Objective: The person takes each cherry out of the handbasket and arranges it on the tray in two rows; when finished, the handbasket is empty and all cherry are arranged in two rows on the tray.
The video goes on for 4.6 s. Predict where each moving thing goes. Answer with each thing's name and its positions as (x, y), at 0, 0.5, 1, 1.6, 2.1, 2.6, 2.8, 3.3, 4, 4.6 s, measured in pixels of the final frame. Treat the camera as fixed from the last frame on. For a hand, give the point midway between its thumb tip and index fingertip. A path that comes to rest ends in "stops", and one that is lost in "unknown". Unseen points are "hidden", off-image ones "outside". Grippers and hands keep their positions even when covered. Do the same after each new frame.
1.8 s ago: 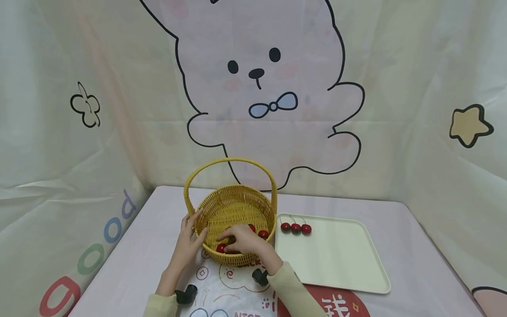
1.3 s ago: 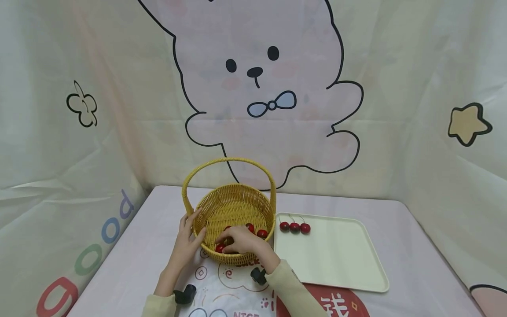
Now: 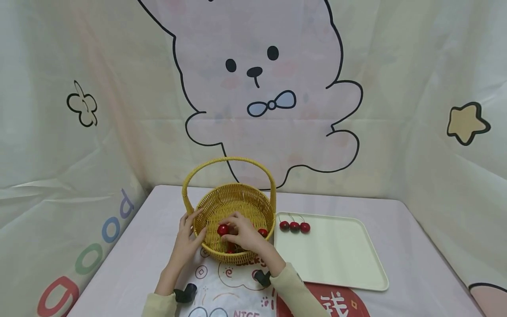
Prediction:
red cherry: (223, 230) (226, 226) (238, 222) (262, 219) (279, 217) (294, 218) (298, 218) (311, 220) (316, 227) (315, 228)
right hand: (223, 232) (226, 229) (237, 225) (262, 221) (280, 219) (296, 220) (301, 220) (313, 221) (320, 228) (321, 231)

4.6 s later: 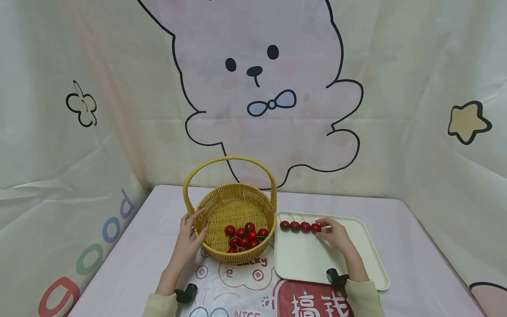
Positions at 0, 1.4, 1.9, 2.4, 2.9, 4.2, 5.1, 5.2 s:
right hand: (322, 230) (323, 226) (311, 216) (277, 220) (250, 224) (232, 227) stops

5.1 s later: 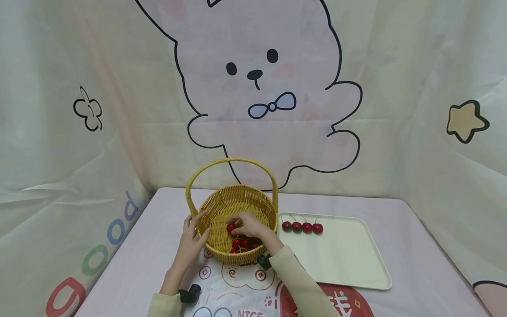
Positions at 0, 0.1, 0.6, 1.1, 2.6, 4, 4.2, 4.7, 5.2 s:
red cherry: (231, 228) (231, 228) (236, 222) (245, 221) (288, 219) (329, 223) (330, 225) (329, 228) (328, 229)
right hand: (232, 229) (231, 228) (236, 223) (245, 221) (293, 220) (335, 224) (335, 228) (334, 231) (333, 231)

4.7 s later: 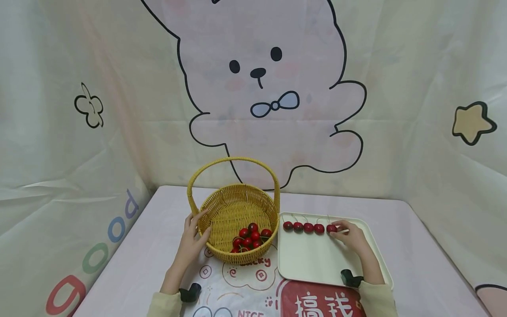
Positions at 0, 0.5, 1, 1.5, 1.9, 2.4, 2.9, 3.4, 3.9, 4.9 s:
right hand: (336, 231) (335, 232) (334, 232) (335, 232) (336, 231) (336, 223) (317, 217) (273, 225) (244, 229) (236, 235)

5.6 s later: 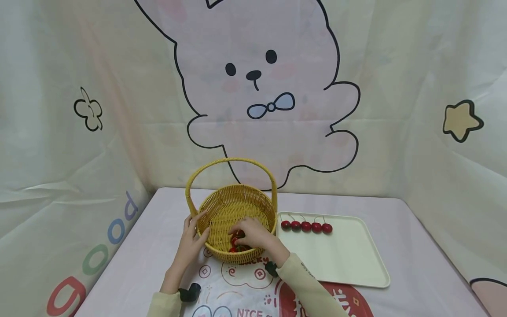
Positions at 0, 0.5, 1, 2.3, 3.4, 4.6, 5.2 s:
red cherry: (235, 240) (233, 235) (234, 231) (253, 216) (285, 215) (329, 215) (339, 221)
right hand: (234, 240) (232, 236) (233, 233) (254, 216) (288, 217) (332, 216) (343, 223)

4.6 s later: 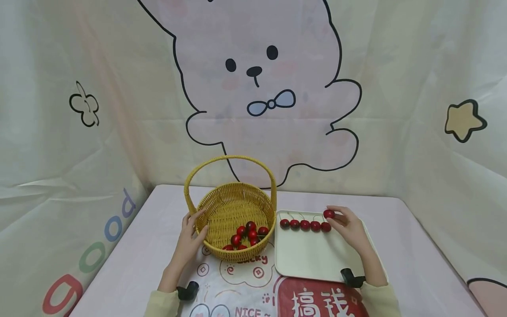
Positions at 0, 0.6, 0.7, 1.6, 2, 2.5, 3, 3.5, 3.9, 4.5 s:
red cherry: (329, 214) (338, 221) (339, 222) (337, 229) stops
right hand: (332, 215) (343, 222) (343, 224) (344, 230) (343, 230) (344, 228) (343, 221) (322, 217) (296, 222) (260, 234)

